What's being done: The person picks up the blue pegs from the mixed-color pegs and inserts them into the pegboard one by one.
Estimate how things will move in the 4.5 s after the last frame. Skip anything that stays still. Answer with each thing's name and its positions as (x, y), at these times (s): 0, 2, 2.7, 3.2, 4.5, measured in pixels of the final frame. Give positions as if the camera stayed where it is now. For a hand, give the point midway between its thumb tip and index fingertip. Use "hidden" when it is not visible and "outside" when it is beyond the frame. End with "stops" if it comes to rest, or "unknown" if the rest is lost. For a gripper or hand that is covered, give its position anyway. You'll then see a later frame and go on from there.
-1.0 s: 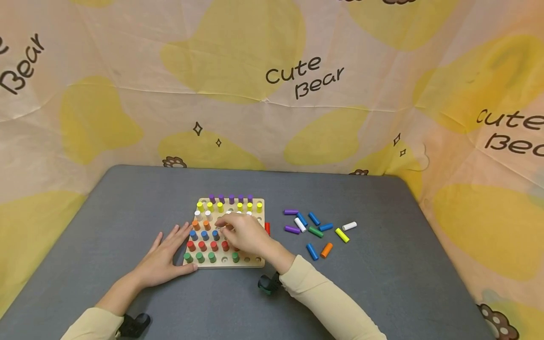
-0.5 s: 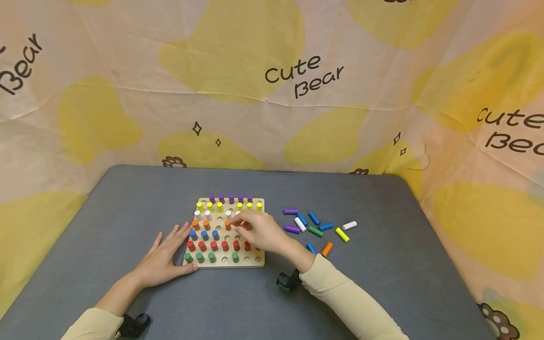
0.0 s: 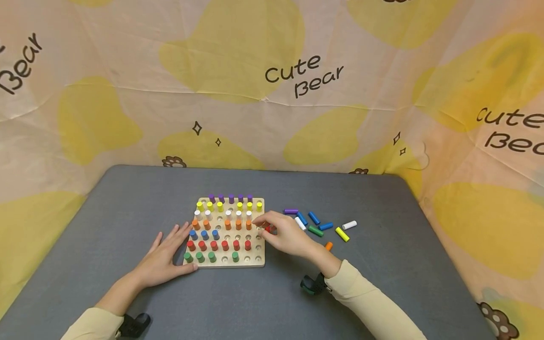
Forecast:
blue peg: hidden (310, 248) (307, 245) (306, 245) (297, 235)
right hand: (253, 229) (309, 250) (305, 246) (304, 247) (292, 237)

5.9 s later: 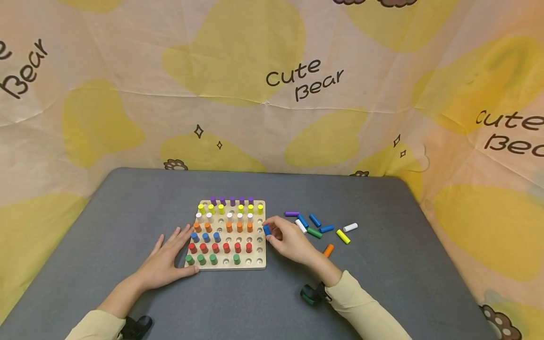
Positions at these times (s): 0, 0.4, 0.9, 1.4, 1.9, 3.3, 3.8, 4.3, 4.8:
blue peg: (267, 230) (259, 228) (248, 228) (238, 231) (230, 232) (228, 234) stops
right hand: (262, 232) (254, 231) (243, 230) (232, 234) (225, 234) (223, 234) (223, 235) (231, 227) (256, 218)

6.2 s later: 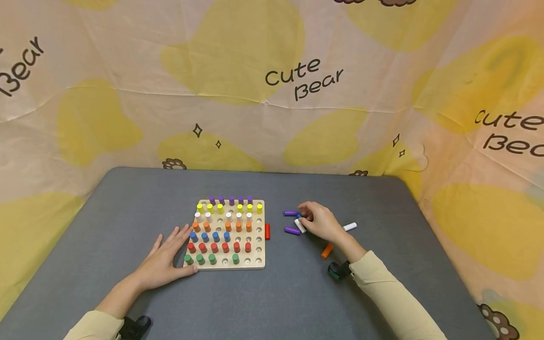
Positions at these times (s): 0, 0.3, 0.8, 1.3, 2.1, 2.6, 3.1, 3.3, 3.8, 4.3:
blue peg: (300, 216) (301, 218) (301, 218) (300, 218) (299, 218) (296, 214) (288, 211) (285, 211) (276, 213) (264, 217)
right hand: (296, 215) (297, 217) (299, 219) (299, 219) (297, 220) (293, 216) (285, 214) (280, 213) (270, 215) (259, 220)

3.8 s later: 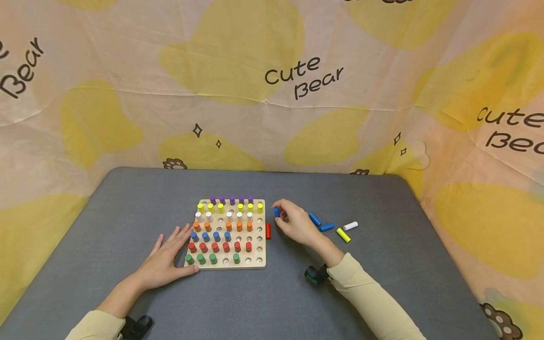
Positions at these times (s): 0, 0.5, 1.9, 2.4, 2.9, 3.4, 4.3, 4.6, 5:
blue peg: (276, 212) (265, 217) (242, 230) (239, 233) stops
right hand: (271, 214) (259, 220) (236, 232) (233, 234) (232, 235) (232, 234) (264, 219) (280, 212) (297, 207)

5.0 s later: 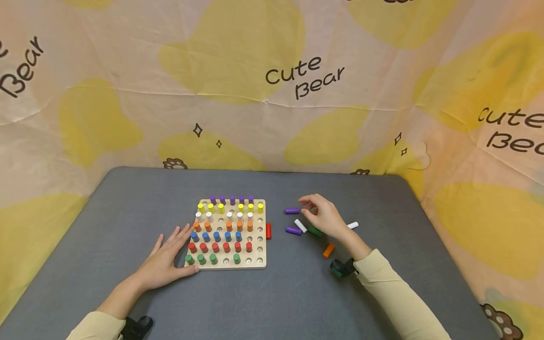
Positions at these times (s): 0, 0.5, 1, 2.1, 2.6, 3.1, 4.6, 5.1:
blue peg: hidden hidden (314, 216) (311, 215) (298, 212) (285, 212) (254, 228) (251, 231)
right hand: (298, 207) (307, 211) (311, 217) (306, 216) (294, 212) (280, 213) (249, 230) (246, 234)

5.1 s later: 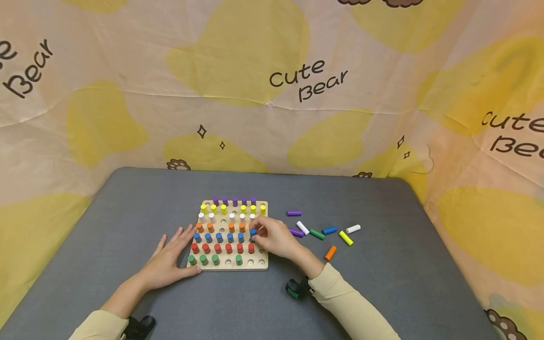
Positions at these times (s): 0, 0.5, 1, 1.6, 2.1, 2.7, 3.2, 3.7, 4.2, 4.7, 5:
blue peg: (330, 230) (330, 230) (330, 230) (330, 230) (330, 230) (330, 230) (330, 230) (330, 230) (330, 230) (315, 224) (301, 222)
right hand: (248, 235) (248, 238) (248, 238) (262, 231) (292, 224) (316, 220) (320, 229) (321, 233) (321, 233) (307, 226) (292, 224)

